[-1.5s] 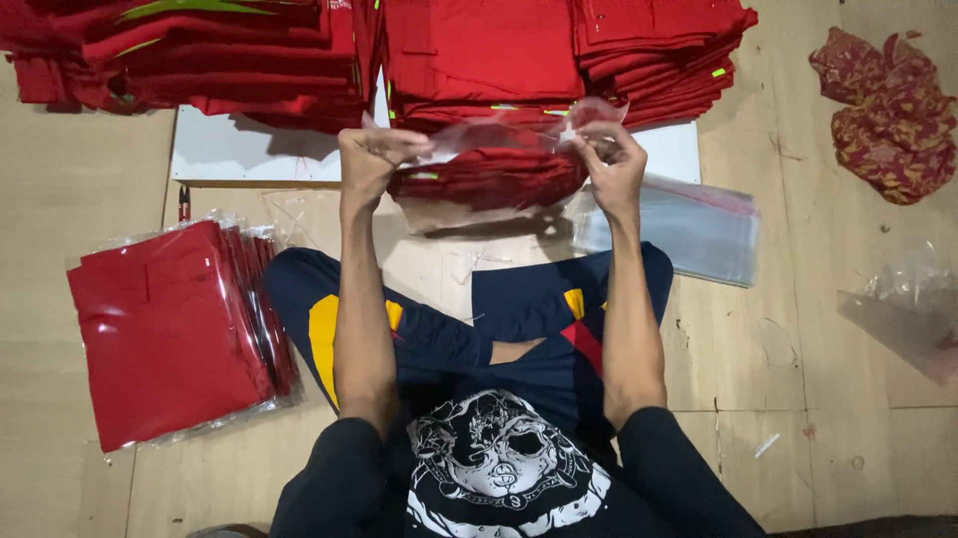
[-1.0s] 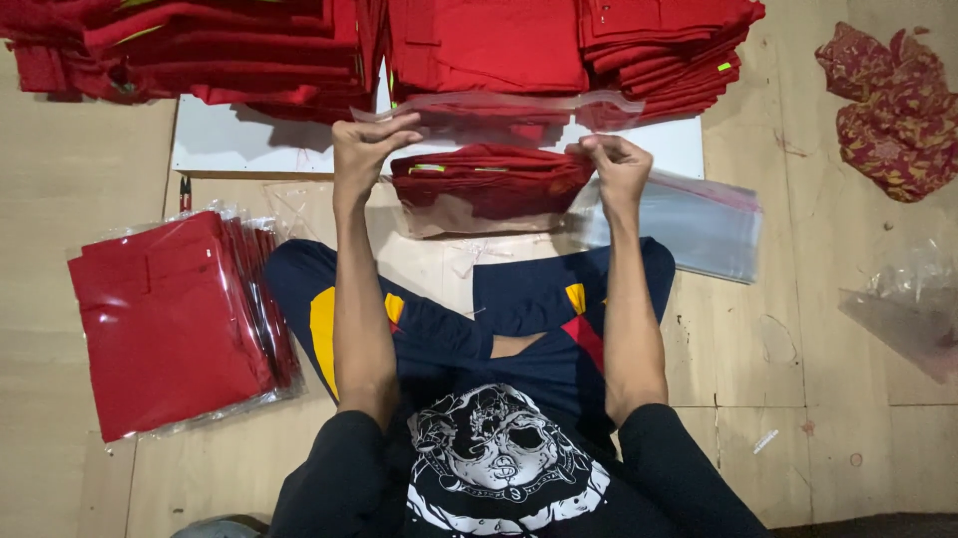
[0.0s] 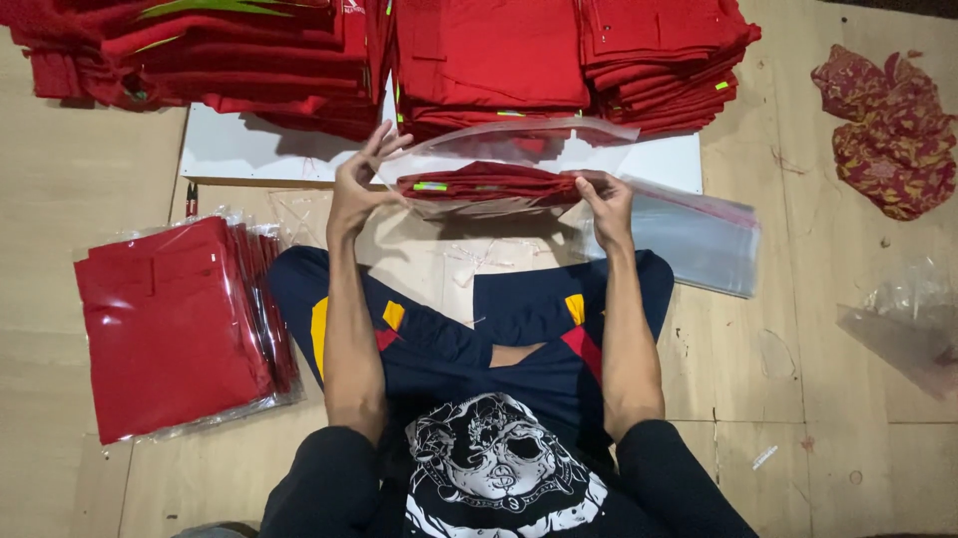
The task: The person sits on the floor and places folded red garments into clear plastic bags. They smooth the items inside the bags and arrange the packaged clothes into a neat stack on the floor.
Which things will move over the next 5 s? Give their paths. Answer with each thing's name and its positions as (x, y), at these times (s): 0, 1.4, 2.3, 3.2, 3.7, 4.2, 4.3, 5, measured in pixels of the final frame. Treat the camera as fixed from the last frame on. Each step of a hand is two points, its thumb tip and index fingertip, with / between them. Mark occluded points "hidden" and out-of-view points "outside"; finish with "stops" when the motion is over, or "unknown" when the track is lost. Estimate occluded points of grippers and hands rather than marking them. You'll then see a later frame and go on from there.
folded red garment in clear plastic bag: (489, 188) (495, 183) (477, 233) (477, 241) stops
left hand: (415, 200)/(395, 173) (411, 156)/(412, 152) (406, 268)/(408, 259) (418, 295)/(426, 265) (414, 292)/(417, 279) (417, 295)/(420, 280) (418, 298)/(421, 284) (401, 310)/(404, 298)
right hand: (575, 175)/(575, 168) (597, 153)/(587, 153) (556, 264)/(556, 260) (475, 264)/(468, 258) (430, 286)/(426, 281) (422, 293)/(421, 282) (422, 294)/(421, 284) (446, 323)/(444, 318)

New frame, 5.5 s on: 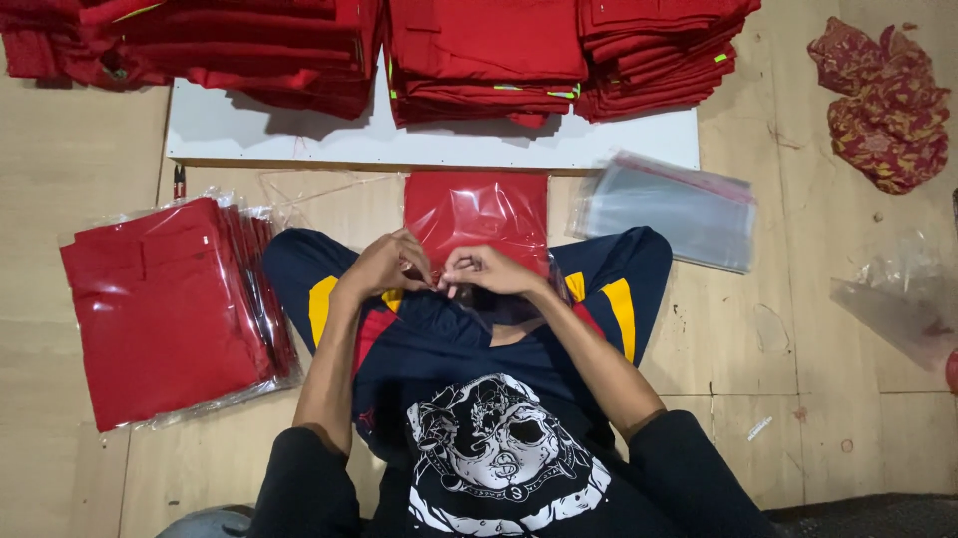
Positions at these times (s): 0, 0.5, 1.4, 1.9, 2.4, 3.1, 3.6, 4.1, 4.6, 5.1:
folded red garment in clear plastic bag: (476, 227) (477, 228) (478, 226) (474, 227) (477, 228) (478, 228) (477, 228) (486, 208) stops
left hand: (424, 295)/(428, 280) (404, 307)/(410, 298) (457, 317)/(454, 314) (458, 324)/(452, 329) (457, 325)/(455, 331) (378, 283)/(391, 243) (404, 275)/(405, 272) (359, 187)/(359, 192) (366, 174)/(360, 174) (419, 233)/(386, 171)
right hand: (447, 278)/(444, 273) (513, 255)/(518, 255) (543, 299)/(539, 305) (659, 163)/(660, 159) (595, 193)/(607, 189) (555, 304)/(553, 272) (558, 294)/(561, 284) (610, 191)/(624, 193) (600, 177)/(605, 172) (608, 181)/(611, 174)

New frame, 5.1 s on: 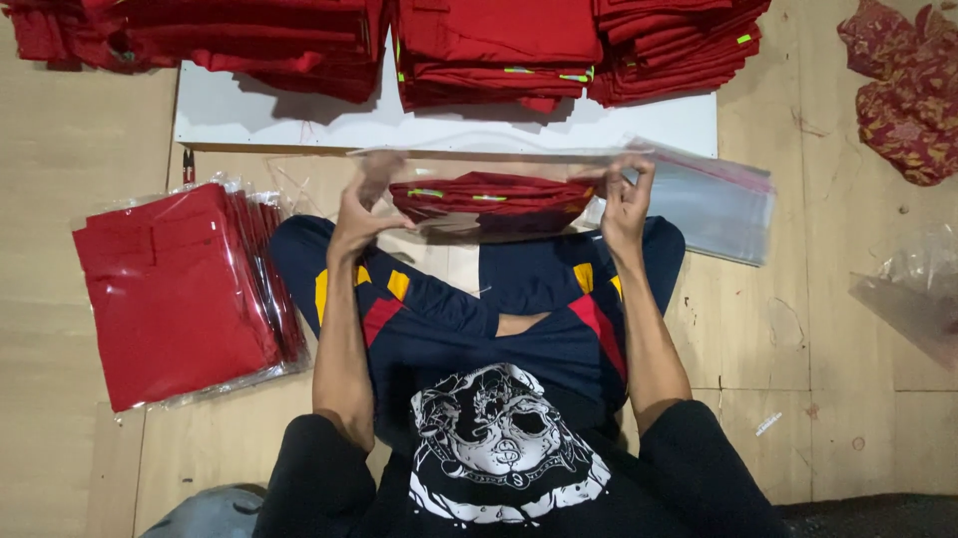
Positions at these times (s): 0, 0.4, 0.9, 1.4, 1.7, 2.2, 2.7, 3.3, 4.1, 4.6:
left hand: (422, 225)/(389, 161) (426, 213)/(412, 190) (416, 206)/(413, 194) (404, 201)/(398, 189) (410, 210)/(400, 198) (399, 195)/(396, 210) (400, 207)/(392, 199) (387, 186)/(387, 196) stops
right hand: (617, 171)/(620, 164) (565, 219)/(581, 175) (573, 202)/(577, 191) (594, 198)/(594, 191) (596, 195)/(593, 190) (603, 186)/(595, 186) (604, 190)/(598, 187) (613, 179)/(603, 181) (617, 168)/(605, 182) (624, 169)/(608, 186)

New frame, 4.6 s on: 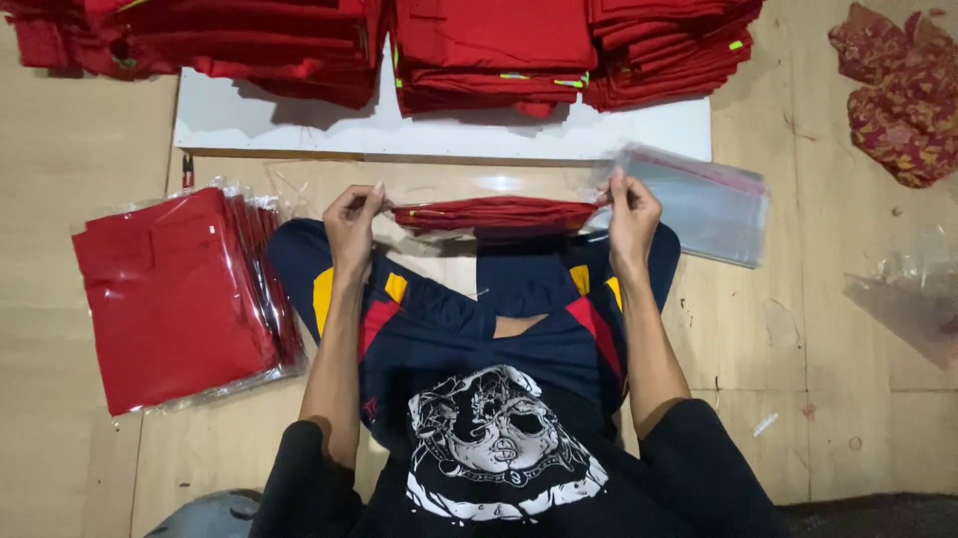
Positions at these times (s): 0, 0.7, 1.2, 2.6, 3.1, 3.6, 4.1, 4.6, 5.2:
folded red garment in clear plastic bag: (493, 215) (493, 231) (490, 244) (496, 183) stops
left hand: (382, 189)/(384, 198) (382, 196)/(383, 209) (386, 228)/(386, 237) (365, 158)/(370, 177) (398, 191)/(400, 202) (409, 195)/(407, 201) (419, 193)/(415, 197) (420, 191)/(417, 196) (419, 194)/(407, 195)
right hand: (616, 173)/(601, 190) (605, 191)/(598, 199) (599, 218)/(596, 224) (632, 159)/(619, 177) (595, 196)/(582, 199) (591, 198)/(592, 202) (590, 198)/(591, 201) (590, 201)/(592, 201) (584, 205)/(588, 207)

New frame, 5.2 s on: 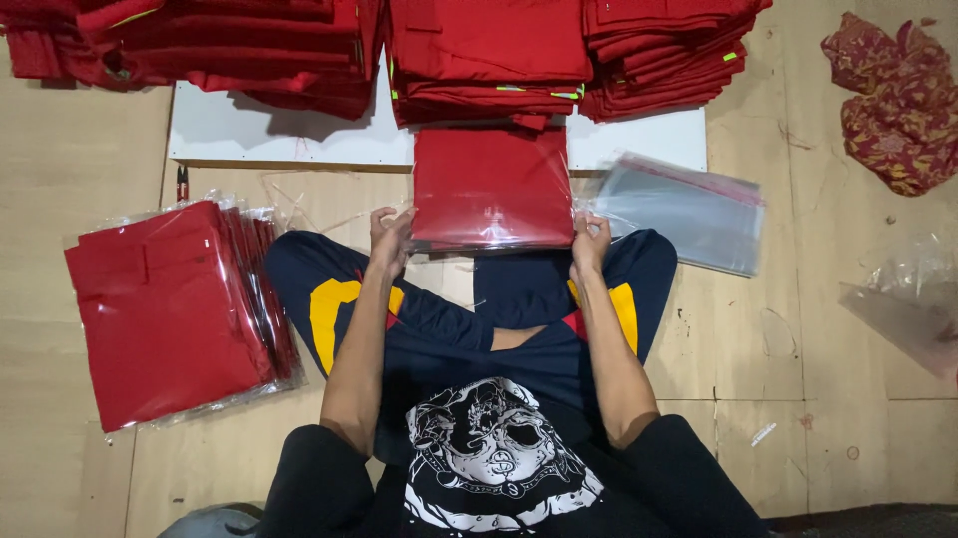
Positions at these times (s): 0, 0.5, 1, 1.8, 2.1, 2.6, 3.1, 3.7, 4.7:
left hand: (418, 205)/(405, 206) (417, 196)/(415, 201) (411, 193)/(414, 203) (420, 199)/(427, 208) (428, 197)/(423, 206) (456, 210)/(433, 212) (453, 212)/(431, 213) (452, 193)/(440, 206) (409, 194)/(397, 191)
right hand: (583, 214)/(587, 216) (573, 209)/(575, 212) (567, 208)/(572, 210) (571, 204)/(572, 210) (571, 204)/(572, 209) (543, 210)/(564, 212) (543, 209)/(566, 209) (560, 194)/(558, 204) (540, 201)/(560, 183)

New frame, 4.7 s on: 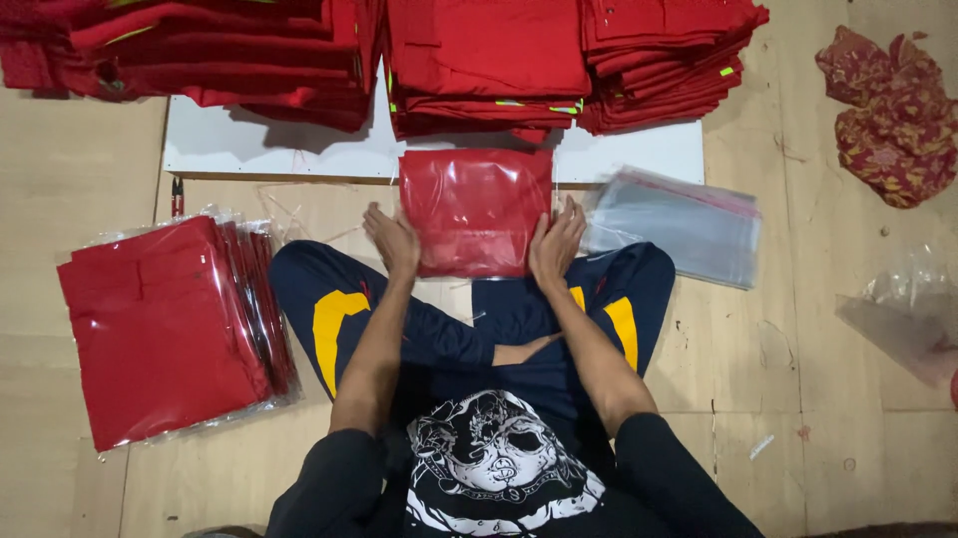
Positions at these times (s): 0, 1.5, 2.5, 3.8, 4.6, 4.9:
folded red garment in clear plastic bag: (474, 212) (474, 213) (479, 214) (483, 216) (478, 246) (482, 213)
left hand: (407, 207)/(395, 204) (447, 210)/(433, 179) (474, 204)/(467, 172) (365, 208)/(398, 213) (411, 194)/(422, 197) (443, 200)/(442, 170)
right hand: (539, 214)/(560, 195) (492, 232)/(512, 191) (476, 210)/(489, 172) (539, 235)/(562, 204) (527, 278)/(534, 245) (568, 238)/(582, 222)

